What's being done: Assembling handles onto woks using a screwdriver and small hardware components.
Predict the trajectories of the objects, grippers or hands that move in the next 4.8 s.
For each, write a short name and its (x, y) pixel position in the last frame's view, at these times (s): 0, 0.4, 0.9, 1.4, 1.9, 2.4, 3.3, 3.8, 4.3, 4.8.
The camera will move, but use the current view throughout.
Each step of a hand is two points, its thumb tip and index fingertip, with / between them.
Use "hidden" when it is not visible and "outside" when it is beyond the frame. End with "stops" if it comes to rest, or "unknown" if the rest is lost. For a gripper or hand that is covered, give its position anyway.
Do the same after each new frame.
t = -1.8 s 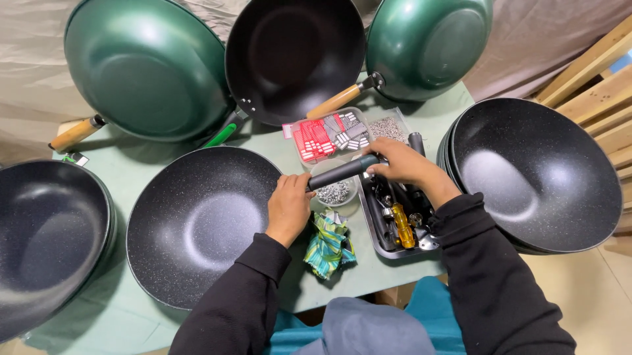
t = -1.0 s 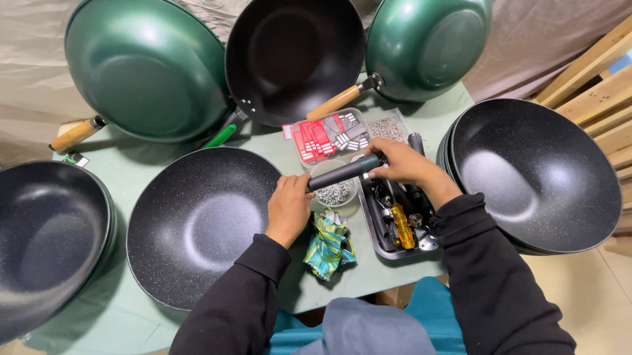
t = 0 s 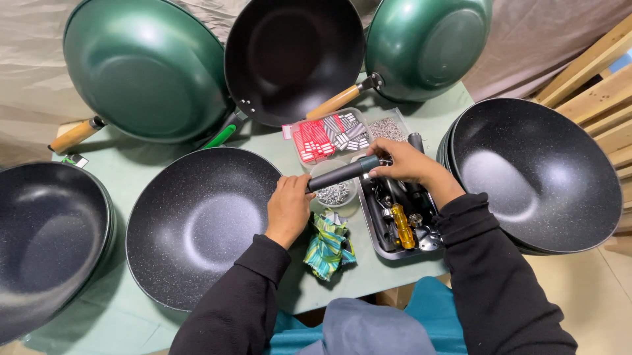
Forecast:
right hand: (370, 175)/(369, 154) (370, 173)/(368, 153) (369, 168)/(369, 154) (368, 170)/(370, 156) (369, 158)/(373, 160) (382, 155)/(378, 144) (378, 152)/(379, 146) (370, 167)/(371, 149) (367, 166)/(368, 149) (370, 161)/(373, 158)

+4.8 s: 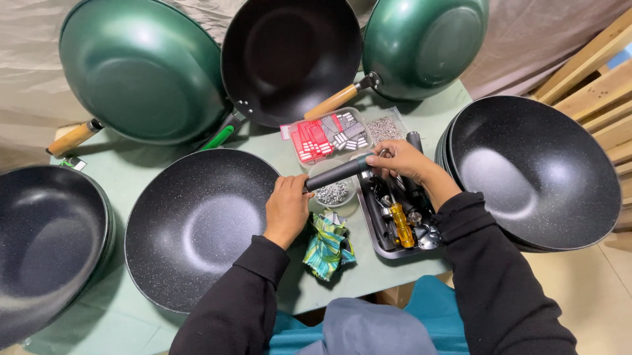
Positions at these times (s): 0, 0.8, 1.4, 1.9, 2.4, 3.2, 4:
right hand: (369, 161)/(372, 158) (370, 156)/(372, 159) (368, 158)/(371, 156) (381, 150)/(377, 146) stops

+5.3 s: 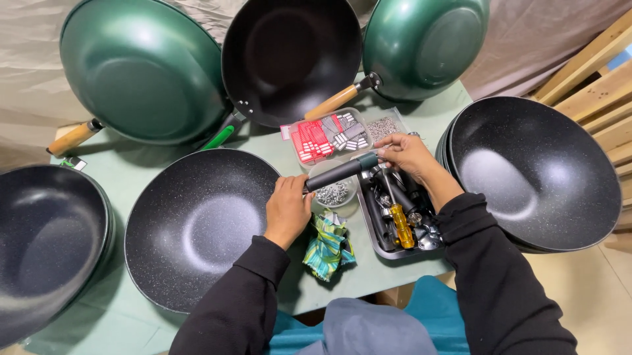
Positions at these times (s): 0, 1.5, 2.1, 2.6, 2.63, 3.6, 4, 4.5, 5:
right hand: (378, 153)/(376, 146) (379, 159)/(372, 147) (378, 156)/(370, 141) (378, 150)/(375, 151) (378, 150)/(375, 150) (383, 157)/(376, 154) (378, 156)/(375, 150) (386, 165)/(377, 153) (386, 155)/(379, 153)

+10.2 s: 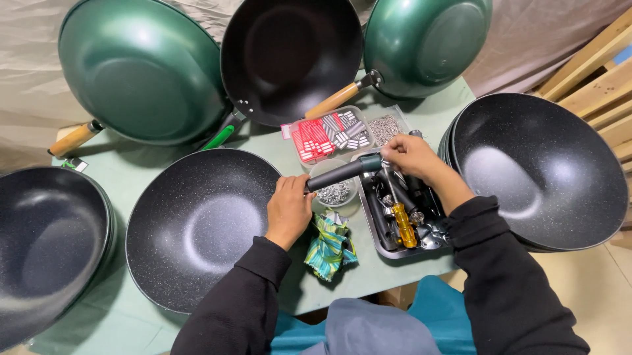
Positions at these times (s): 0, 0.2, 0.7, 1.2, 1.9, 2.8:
right hand: (383, 153)/(384, 152) (387, 170)/(382, 153) (384, 158)/(377, 151) (382, 149)/(382, 157) (388, 156)/(380, 157) (383, 158)/(379, 162)

